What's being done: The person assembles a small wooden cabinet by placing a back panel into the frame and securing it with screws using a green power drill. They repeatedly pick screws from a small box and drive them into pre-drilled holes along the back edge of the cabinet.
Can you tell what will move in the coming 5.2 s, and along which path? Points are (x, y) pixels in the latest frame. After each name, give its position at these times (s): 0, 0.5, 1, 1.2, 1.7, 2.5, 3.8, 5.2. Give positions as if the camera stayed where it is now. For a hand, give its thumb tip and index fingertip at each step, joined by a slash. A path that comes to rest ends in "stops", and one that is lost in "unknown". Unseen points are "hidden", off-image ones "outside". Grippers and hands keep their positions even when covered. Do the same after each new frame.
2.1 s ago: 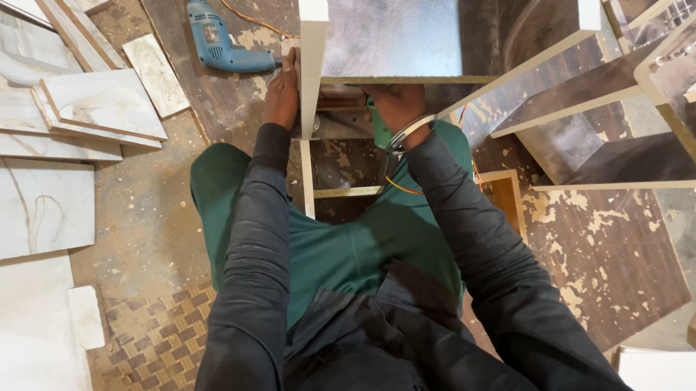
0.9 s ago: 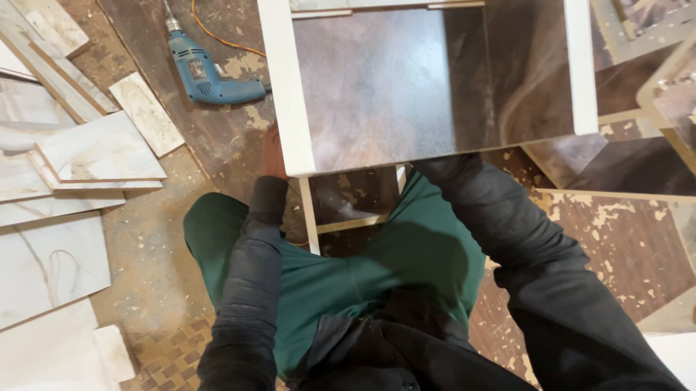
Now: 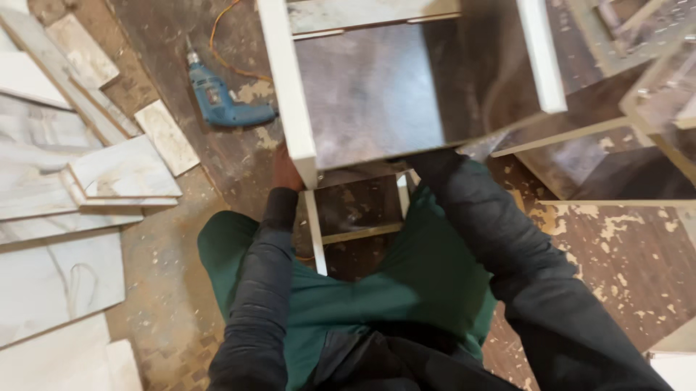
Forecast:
green power drill: hidden (391, 174) (441, 256) (442, 256) (443, 262) (425, 263) (447, 228) hidden
small metal screw: hidden hidden (346, 197) (351, 198) (352, 203) (346, 214) hidden hidden
left hand: (312, 147)/(310, 134) (281, 180)/(290, 174) (333, 195)/(348, 202) (337, 197)/(351, 195) (331, 198)/(336, 199) (338, 196)/(348, 210) (363, 178)/(369, 176) (388, 93)/(386, 78)
right hand: (375, 118)/(383, 103) (393, 192)/(399, 170) (445, 281)/(456, 236) (445, 280)/(456, 237) (446, 286)/(457, 243) (427, 284)/(438, 243) (445, 246)/(463, 207) unknown

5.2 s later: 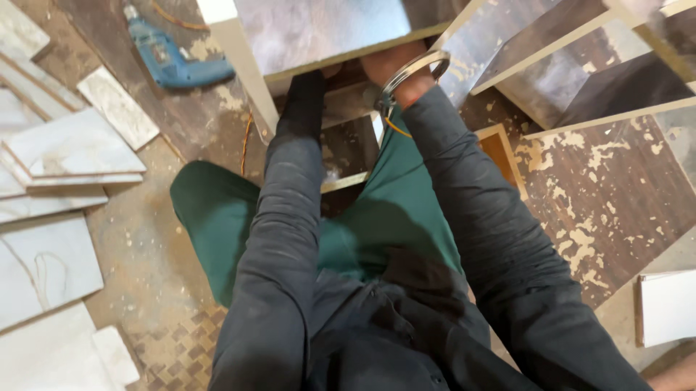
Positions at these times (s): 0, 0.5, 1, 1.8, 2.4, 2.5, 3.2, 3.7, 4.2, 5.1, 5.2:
green power drill: hidden hidden hidden hidden hidden hidden (397, 133) (434, 191) (422, 199) stops
left hand: (350, 25)/(346, 9) (348, 16)/(343, 2) (340, 20)/(335, 6) (328, 75)/(325, 64) (318, 92)/(317, 85) (318, 94)/(316, 86) (319, 117)/(327, 112) (324, 157)/(334, 152) (314, 157)/(326, 161) (321, 159)/(335, 163) (322, 159)/(336, 163)

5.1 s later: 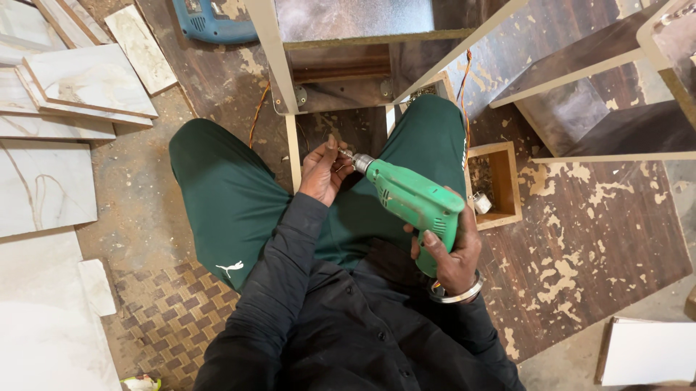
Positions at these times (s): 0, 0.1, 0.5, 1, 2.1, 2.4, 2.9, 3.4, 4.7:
green power drill: (420, 202) (421, 200) (419, 210) (423, 156) hidden hidden hidden hidden hidden
left hand: (329, 140)/(342, 147) (330, 140)/(343, 148) (336, 143)/(347, 153) (347, 99)/(352, 102) (380, 38)/(380, 30) (391, 35)/(389, 24) (392, 37)/(390, 32) (391, 31)/(388, 28) (367, 53)/(364, 57)
right hand: (427, 229)/(446, 189) (430, 227)/(448, 188) (426, 238)/(450, 195) (427, 187)/(457, 142) (391, 33)/(388, 26) (379, 15)/outside (383, 23)/(388, 4) (378, 21)/outside (370, 47)/(382, 14)

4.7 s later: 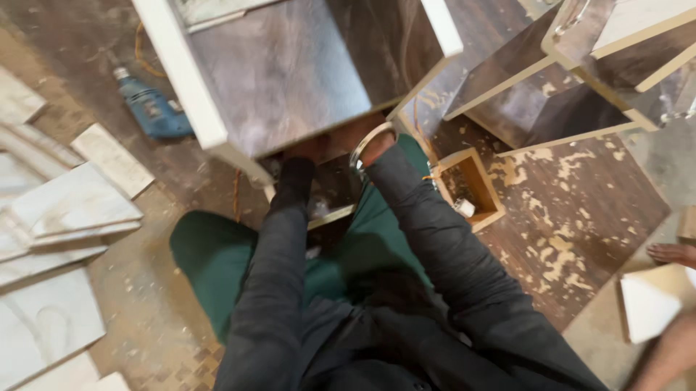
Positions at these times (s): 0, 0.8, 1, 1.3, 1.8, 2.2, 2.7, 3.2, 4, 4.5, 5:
green power drill: hidden (481, 251) (494, 256) (491, 257) (492, 250) (492, 246) (491, 233) (428, 225) (374, 212) (352, 174) (314, 155)
handful of small screws: hidden hidden hidden hidden hidden (392, 160) (394, 169) (327, 192) (308, 193) (303, 170) (298, 173)
left hand: (320, 109)/(319, 112) (397, 155)/(403, 158) (395, 150)/(402, 141) (398, 164)/(402, 146) (402, 156)/(403, 152) (391, 145)/(394, 142) (395, 156)/(403, 155) (321, 175)/(331, 174) (290, 176)/(302, 176) (288, 156)/(285, 145) (284, 156)/(272, 143)
right hand: (322, 109)/(324, 81) (489, 282)/(499, 249) (491, 285)/(507, 257) (487, 280)/(507, 257) (489, 276)/(506, 253) (491, 270)/(507, 246) (496, 264)/(487, 243) (436, 262)/(436, 220) (389, 240)/(390, 199) (369, 200)/(368, 156) (333, 173)/(329, 126)

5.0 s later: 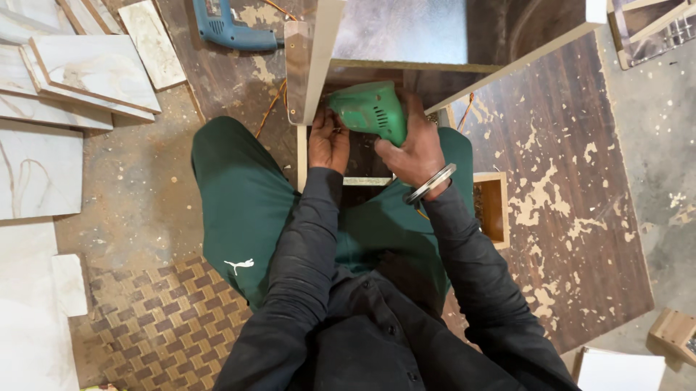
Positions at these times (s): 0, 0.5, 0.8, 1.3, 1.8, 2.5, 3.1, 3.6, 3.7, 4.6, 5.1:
green power drill: (370, 112) (366, 108) (363, 110) (352, 110) (357, 122) (353, 113) (404, 151) (418, 195) (415, 195) (411, 106) (396, 91)
handful of small screws: (335, 131) (336, 133) (338, 133) hidden hidden hidden (299, 177) (335, 167) (335, 166) hidden hidden
left hand: (329, 109)/(322, 92) (329, 112)/(323, 97) (331, 112)/(324, 96) (273, 90)/(281, 86) (280, 60)/(297, 60) (291, 58)/(298, 49) (296, 162)/(302, 152) (330, 143)/(340, 139) (329, 141)/(340, 138) (340, 96)/(338, 70) (353, 67)/(329, 41)
right hand: (381, 137)/(396, 89) (379, 135)/(394, 83) (377, 136)/(394, 85) (362, 127)/(366, 100) (365, 129)/(372, 109) (362, 128)/(359, 108) (402, 180)/(410, 149) (414, 223)/(424, 196) (411, 223)/(421, 196) (409, 134)/(423, 95) (385, 69)/(383, 69)

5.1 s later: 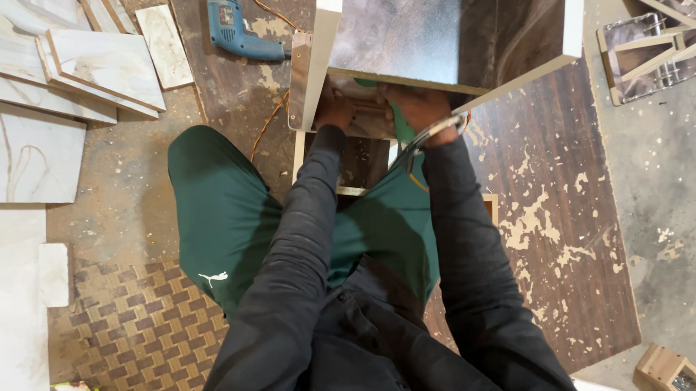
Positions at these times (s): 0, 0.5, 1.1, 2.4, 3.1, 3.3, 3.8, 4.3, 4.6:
green power drill: (394, 109) (395, 110) hidden hidden (478, 236) (490, 256) (447, 270) hidden hidden
small wooden cabinet with white edges: (408, 71) (408, 71) (408, 71) (408, 71) (408, 71) (408, 71) (408, 71) (391, 61) (518, 59)
left hand: (355, 83)/(334, 58) (356, 91)/(343, 92) (350, 176)/(364, 172) (300, 41)/(303, 36) (369, 134)/(354, 103) (372, 116)/(357, 87) (370, 115)/(354, 86) (371, 110)/(367, 99) (368, 143)/(360, 108)
right hand: (384, 87)/(382, 87) (378, 61)/(368, 74) (376, 70)/(380, 87) (385, 92)/(390, 77) (470, 256)/(472, 239) (486, 277)/(480, 261) (438, 276)/(438, 277) (455, 185)/(514, 169) (393, 91)/(431, 10)

